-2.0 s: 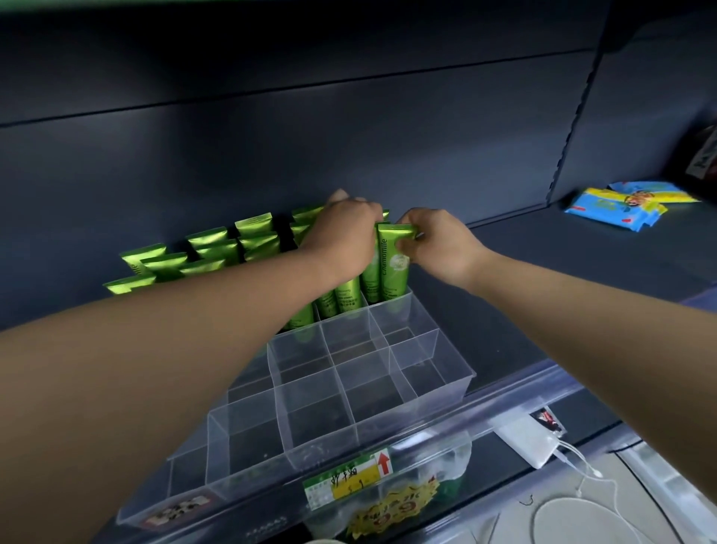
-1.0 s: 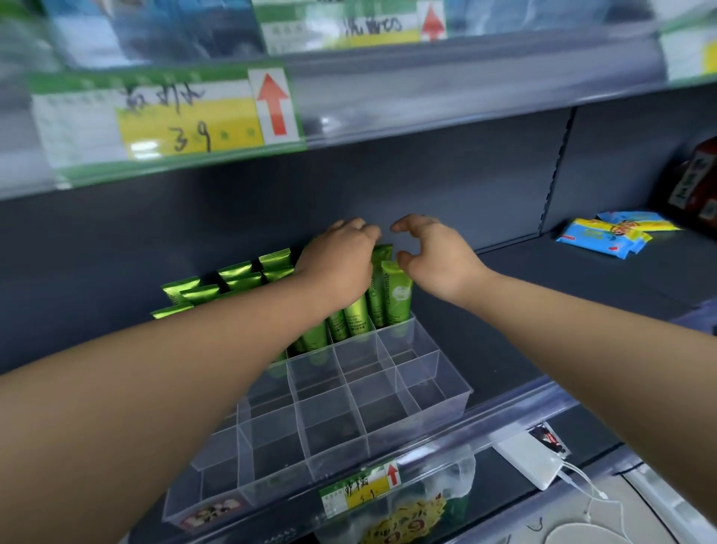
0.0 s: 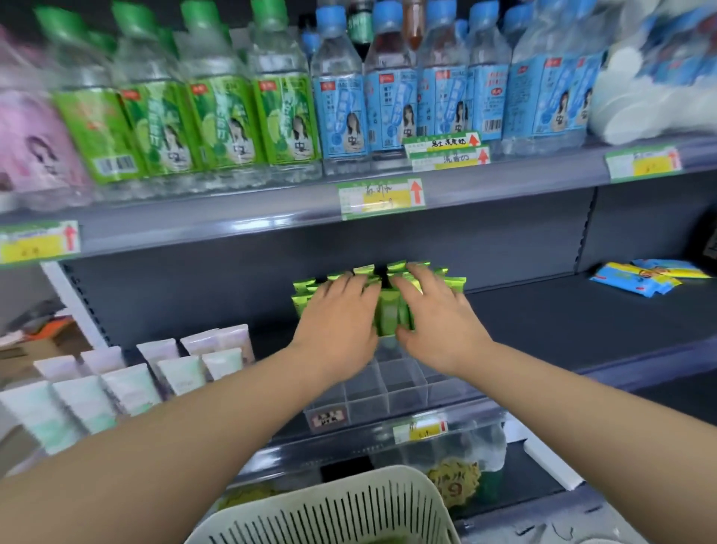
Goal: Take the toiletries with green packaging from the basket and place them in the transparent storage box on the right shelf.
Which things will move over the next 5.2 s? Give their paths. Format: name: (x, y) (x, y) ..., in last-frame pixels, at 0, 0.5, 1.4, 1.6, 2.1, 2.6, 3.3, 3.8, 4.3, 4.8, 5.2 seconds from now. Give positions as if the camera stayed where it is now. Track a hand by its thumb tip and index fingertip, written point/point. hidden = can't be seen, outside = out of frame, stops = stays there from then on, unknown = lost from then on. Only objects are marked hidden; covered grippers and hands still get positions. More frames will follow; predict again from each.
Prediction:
green tube with black cap: hidden outside outside outside outside outside outside outside outside outside (298, 528)
green tube with black cap: hidden outside outside outside outside outside outside outside outside outside (377, 492)
left hand: (375, 321)/(380, 275) (320, 429)/(315, 359) outside outside outside outside outside outside outside outside (297, 452)/(311, 451)
right hand: (394, 324)/(391, 270) (344, 438)/(344, 359) outside outside outside outside outside outside outside (390, 501)/(381, 510) (391, 426)/(384, 442)

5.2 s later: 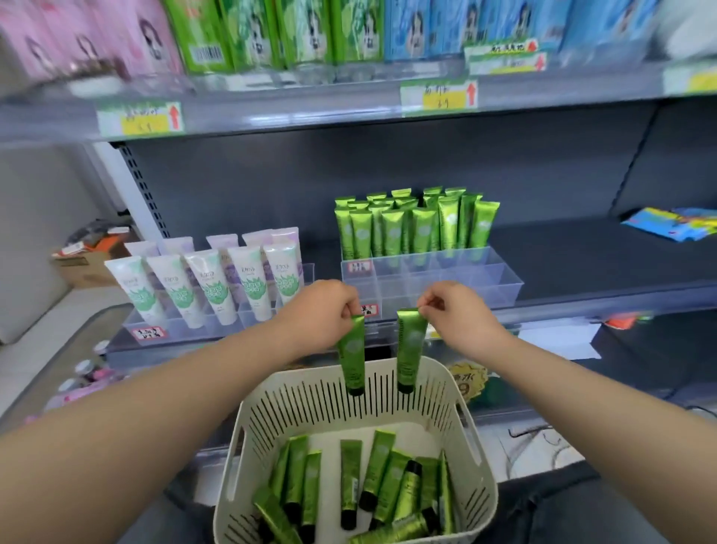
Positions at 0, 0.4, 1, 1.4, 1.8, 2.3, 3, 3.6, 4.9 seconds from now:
green tube with black cap: (352, 356) (355, 273) (348, 230) (348, 241) (347, 251) stops
green tube with black cap: (409, 350) (396, 281) (376, 232) (366, 233) (362, 247) (363, 252) stops
left hand: (347, 314)/(358, 316) (344, 227)/(357, 228) (333, 193)/(347, 194) (338, 204)/(349, 203) (337, 214)/(349, 213) (341, 222)/(351, 217) (339, 240)/(343, 213) (332, 270)/(335, 232) (322, 463)/(327, 428)
right hand: (424, 304)/(418, 312) (408, 237)/(403, 242) (391, 197)/(384, 199) (378, 198)/(370, 200) (372, 218)/(365, 221) (371, 227)/(365, 224) (353, 231)/(357, 206) (353, 278)/(354, 236) (388, 476)/(389, 430)

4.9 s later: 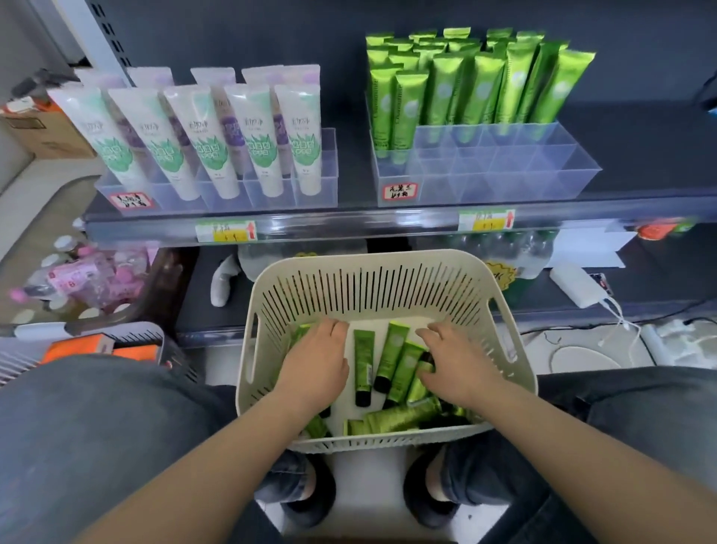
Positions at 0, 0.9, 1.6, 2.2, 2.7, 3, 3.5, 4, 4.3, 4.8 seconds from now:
green tube with black cap: (390, 356) (390, 356) (380, 389) (372, 379) (374, 356) (382, 333) (433, 241) (466, 147) (466, 87) (447, 71)
green tube with black cap: (404, 374) (404, 374) (399, 389) (401, 375) (417, 360) (433, 331) (485, 238) (516, 127) (515, 79) (482, 70)
left hand: (345, 352)/(350, 319) (386, 352)/(401, 326) (395, 345)/(403, 326) (369, 336)/(380, 333) (366, 325)/(385, 323) (369, 295)/(392, 287) (424, 194)/(448, 187) (454, 82)/(479, 74) (452, 16)/(479, 5) (443, 3)/outside
right hand: (414, 367)/(415, 323) (404, 358)/(414, 343) (406, 356)/(411, 338) (407, 343)/(407, 333) (423, 341)/(421, 336) (440, 311)/(441, 306) (503, 207)/(506, 203) (534, 88)/(540, 80) (534, 40)/(541, 29) (497, 31)/(498, 25)

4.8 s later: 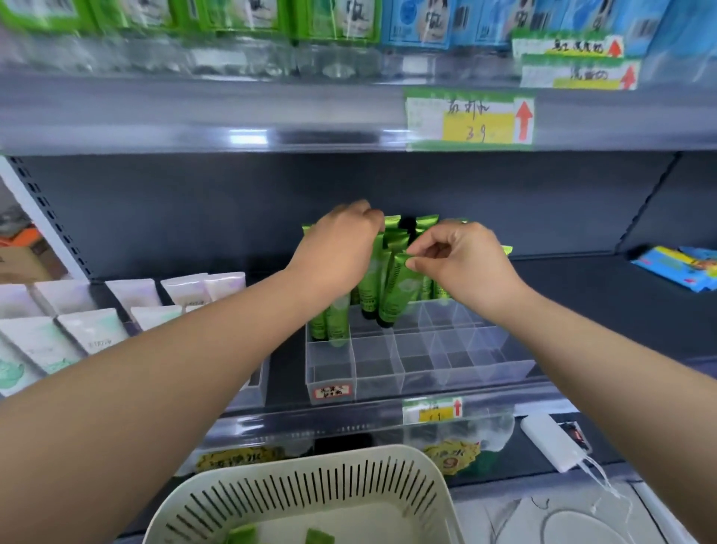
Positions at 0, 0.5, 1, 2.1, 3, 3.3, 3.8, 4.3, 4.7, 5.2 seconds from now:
green tube with black cap: (370, 280) (361, 299) (359, 312) hidden (359, 292) stops
green tube with black cap: (399, 290) (383, 303) (380, 309) stops
green tube with black cap: (319, 537) (319, 537) (319, 537) (319, 537) (319, 537) (319, 537) (319, 537) (319, 537) (319, 537) outside
left hand: (357, 231)/(377, 221) (357, 255)/(373, 242) (356, 264)/(371, 254) (357, 291)/(361, 236) (293, 503)/(282, 402) outside/(282, 501) outside outside outside outside/(268, 539)
right hand: (407, 260)/(407, 258) (387, 276)/(386, 276) (383, 280)/(376, 279) (364, 298)/(374, 242) (330, 504)/(345, 395) outside/(345, 488) outside outside outside outside/(314, 535)

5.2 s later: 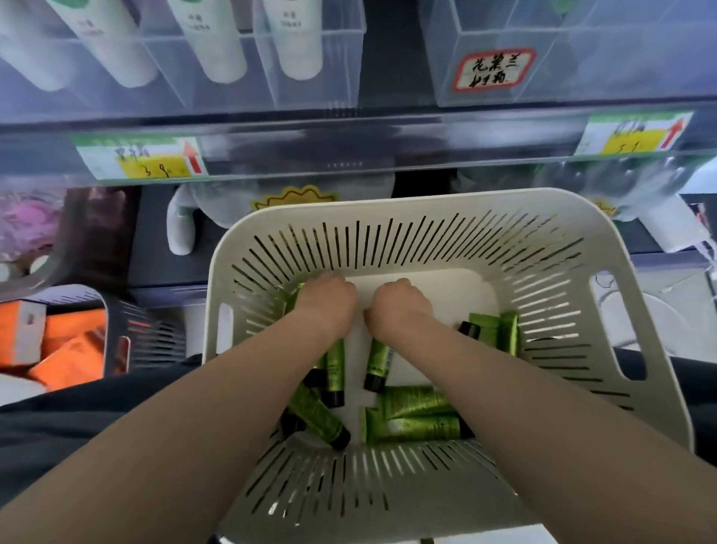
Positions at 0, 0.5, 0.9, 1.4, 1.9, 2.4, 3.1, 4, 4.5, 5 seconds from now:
green tube with black cap: (335, 370) (332, 373) (344, 380) (352, 383) (360, 391) (434, 392) outside hidden outside outside
green tube with black cap: (379, 359) (384, 361) (388, 354) (388, 339) (400, 338) (495, 341) outside outside outside outside
left hand: (333, 308)/(340, 293) (341, 298)/(347, 293) (342, 301)/(349, 304) (350, 312)/(356, 314) (358, 321)/(365, 327) (419, 289)/(428, 290) outside unknown
right hand: (377, 310)/(387, 293) (379, 316)/(391, 289) (371, 308)/(388, 286) (391, 295)/(398, 296) (404, 294)/(402, 286) (499, 287)/(506, 289) outside unknown

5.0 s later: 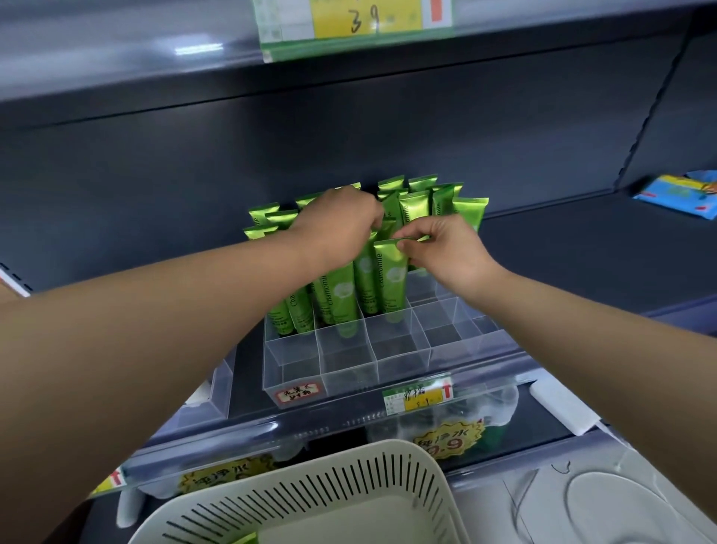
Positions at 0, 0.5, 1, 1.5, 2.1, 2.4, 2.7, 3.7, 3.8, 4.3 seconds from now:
left hand: (360, 221)/(377, 219) (361, 232)/(366, 222) (348, 259)/(353, 201) (310, 325)/(311, 239) outside/(194, 416) outside/(192, 506) outside outside outside outside
right hand: (399, 241)/(389, 236) (396, 239)/(389, 219) (374, 258)/(383, 193) (339, 328)/(347, 226) (253, 541)/(259, 387) outside/(250, 476) outside/(262, 522) outside outside outside

